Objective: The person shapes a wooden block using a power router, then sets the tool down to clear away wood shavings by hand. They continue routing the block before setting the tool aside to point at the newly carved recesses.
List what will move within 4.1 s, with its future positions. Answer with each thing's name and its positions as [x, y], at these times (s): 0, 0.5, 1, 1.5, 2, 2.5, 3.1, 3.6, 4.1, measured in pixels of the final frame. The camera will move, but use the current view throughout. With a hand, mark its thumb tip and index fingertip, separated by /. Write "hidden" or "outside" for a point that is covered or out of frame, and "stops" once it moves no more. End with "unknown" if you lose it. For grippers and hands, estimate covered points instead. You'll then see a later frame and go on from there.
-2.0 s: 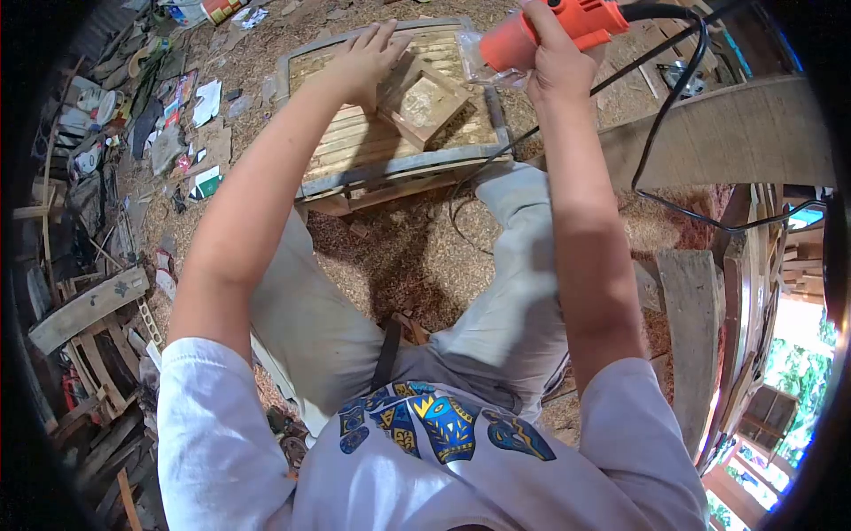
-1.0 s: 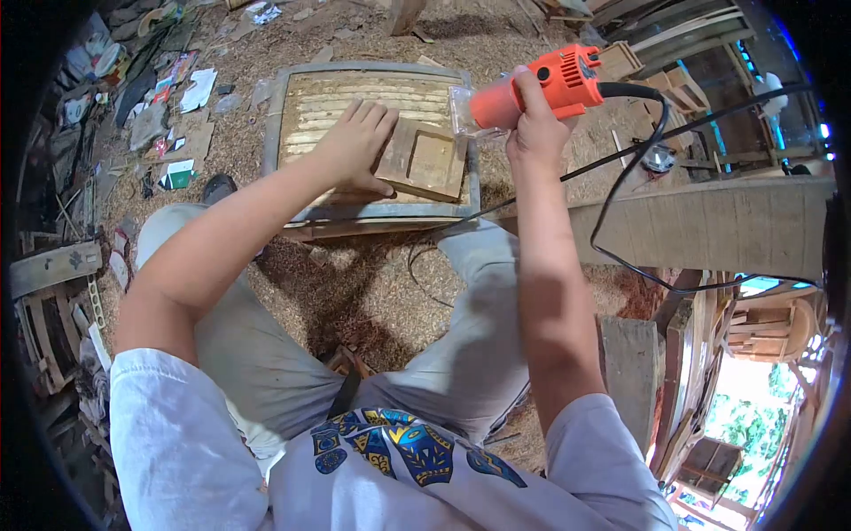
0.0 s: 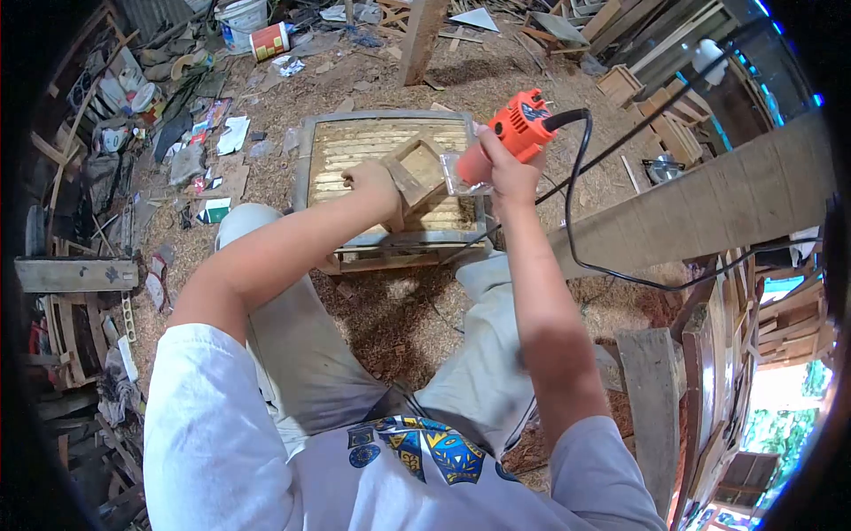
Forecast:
orange power router: [501, 141] [447, 94] [448, 91] [454, 101] [457, 120] [445, 127] [434, 129] [419, 130] [415, 132]
wooden block with a carved recess: [407, 182] [395, 180] [389, 178] [416, 174] [422, 175] [414, 176] [417, 179] [407, 183] [402, 183]
left hand: [394, 230]/[368, 180] [403, 229]/[366, 166] [405, 218]/[362, 174] [420, 247]/[399, 190] [404, 268]/[410, 212] [398, 255]/[409, 213] [406, 251]/[411, 217] [393, 264]/[402, 228] [390, 260]/[400, 235]
right hand: [483, 130]/[508, 121] [428, 77]/[454, 69] [430, 72]/[463, 67] [431, 95]/[458, 86] [439, 114]/[457, 106] [423, 124]/[450, 109] [407, 129]/[438, 111] [394, 127]/[424, 112] [390, 127]/[423, 109]

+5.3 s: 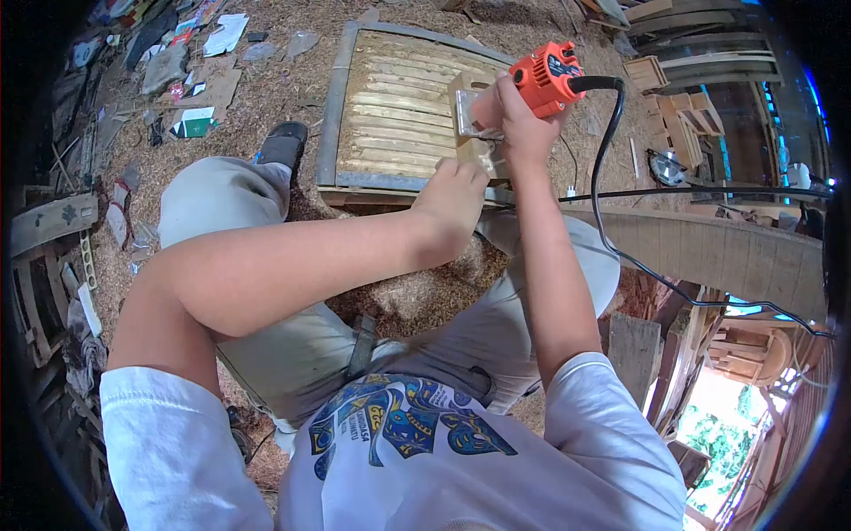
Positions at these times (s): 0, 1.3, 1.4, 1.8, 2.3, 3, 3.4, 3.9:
orange power router: [527, 89] [523, 86] [522, 86] [528, 72] [630, 90] [677, 129] [677, 126] [666, 113]
wooden block with a carved recess: [483, 139] [481, 139] [481, 138] [483, 134] [505, 136] [484, 124] [496, 129] [457, 119]
left hand: [453, 221]/[467, 191] [455, 216]/[466, 187] [455, 215]/[467, 186] [455, 218]/[466, 190] [495, 202]/[492, 117] [417, 127]/[484, 94] [470, 172]/[494, 118] [598, 41]/[603, 24]
right hand: [499, 76]/[539, 70] [494, 72]/[539, 66] [493, 72]/[537, 66] [503, 56]/[545, 52] [623, 66]/[644, 76] [677, 115]/[685, 113] [677, 108]/[685, 108] [658, 98]/[668, 89]

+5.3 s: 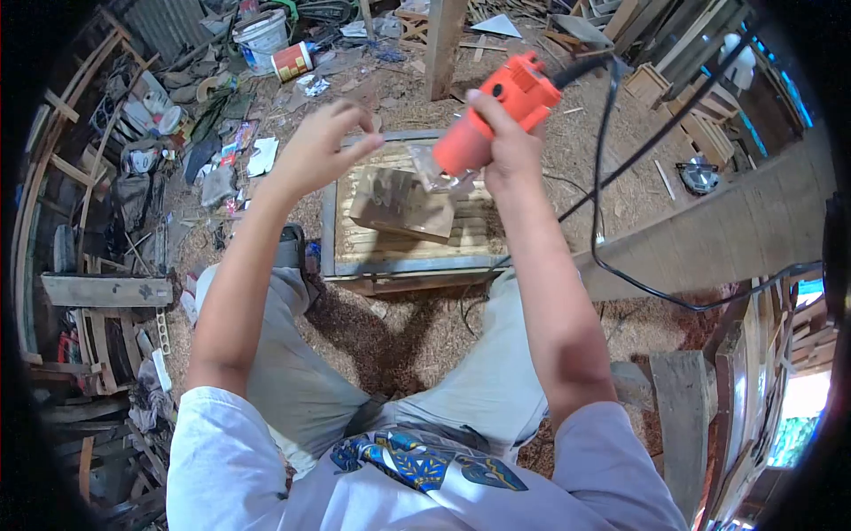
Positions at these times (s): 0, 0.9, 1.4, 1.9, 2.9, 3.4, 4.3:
orange power router: [491, 115] [492, 130] [495, 128] [485, 126] [474, 125] stops
left hand: [371, 135]/[362, 125] [385, 233]/[390, 152] [382, 240]/[377, 174] [375, 253]/[375, 186] stops
right hand: [466, 96]/[492, 83] [497, 94]/[497, 105] [496, 89]/[500, 100] [485, 91]/[488, 99] [469, 91]/[477, 100] stops

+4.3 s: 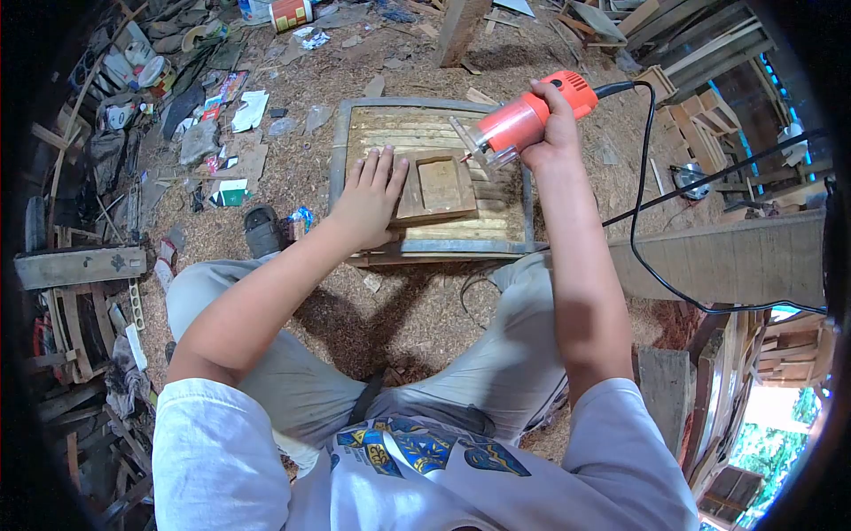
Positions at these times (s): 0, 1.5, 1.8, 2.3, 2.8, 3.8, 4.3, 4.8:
orange power router: [528, 114] [506, 150] [504, 151] [494, 150] [502, 152] stops
right hand: [532, 81]/[535, 89] [486, 125]/[497, 130] [483, 127]/[496, 133] [476, 127]/[495, 136] [492, 129]/[513, 136] [529, 137]/[541, 133] [519, 141]/[529, 131] [510, 137]/[522, 134]

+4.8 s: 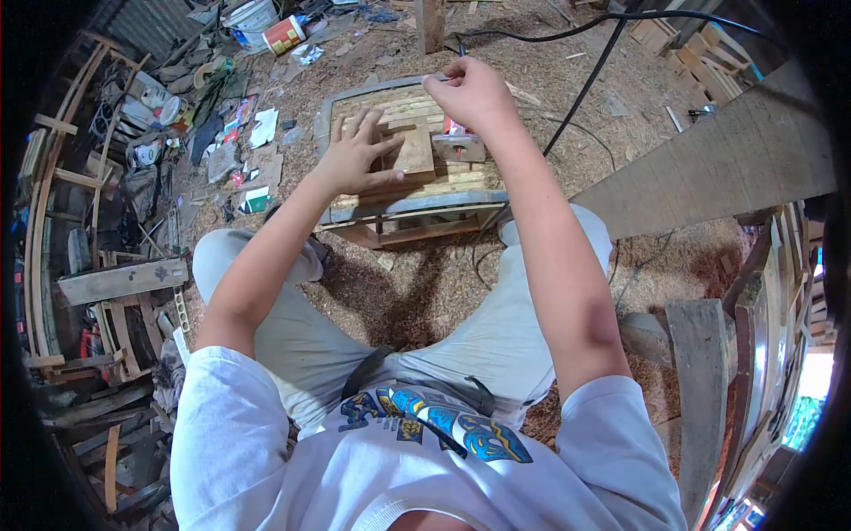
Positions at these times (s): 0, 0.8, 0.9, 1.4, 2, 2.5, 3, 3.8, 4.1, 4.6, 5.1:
wooden block with a carved recess: [391, 157] [391, 157] [391, 157] [386, 145] [369, 150] [365, 142] [364, 147] [366, 152] stops
left hand: [401, 185]/[405, 146] [373, 204]/[387, 152] [364, 194]/[370, 129] [351, 178]/[356, 113] [335, 176]/[332, 123] [327, 169]/[331, 129] [321, 163]/[325, 130] [334, 142]/[326, 139] [334, 146]/[325, 140] [333, 153]/[323, 146] [333, 154]/[323, 146]
right hand: [425, 82]/[450, 80] [425, 79]/[450, 74] [417, 92]/[441, 80] [400, 143]/[406, 110] [367, 149]/[386, 115] [387, 164]/[377, 128] [393, 152]/[374, 127] [404, 148]/[393, 127] [423, 175]/[408, 155] [412, 178]/[402, 165] [413, 153]/[382, 126]

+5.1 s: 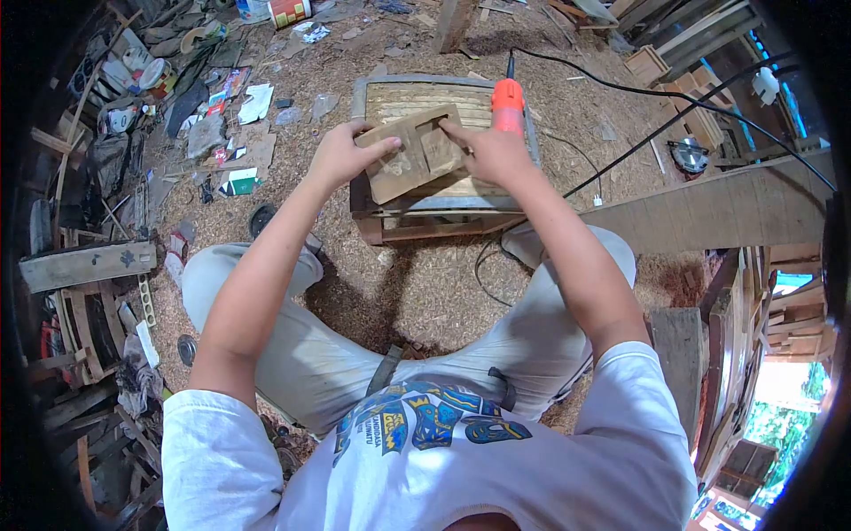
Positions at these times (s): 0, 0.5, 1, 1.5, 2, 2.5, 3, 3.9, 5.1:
wooden block with a carved recess: [414, 151] [414, 149] [414, 151] [429, 152] [427, 156] [431, 157] [431, 157] [429, 156] [431, 164]
left hand: [396, 144]/[372, 132] [400, 138]/[372, 129] [398, 145]/[375, 130] [415, 152]/[389, 126] [407, 150]/[392, 123] [412, 148]/[418, 119] [413, 148]/[421, 119] [413, 146]/[418, 118] [410, 165]/[400, 127]
right hand: [471, 158]/[442, 125] [474, 188]/[457, 154] [433, 196]/[425, 170] [447, 175]/[437, 142] [456, 207]/[438, 182] [463, 203]/[438, 171] [462, 190]/[443, 161] [476, 189]/[468, 152] [478, 168]/[483, 142]

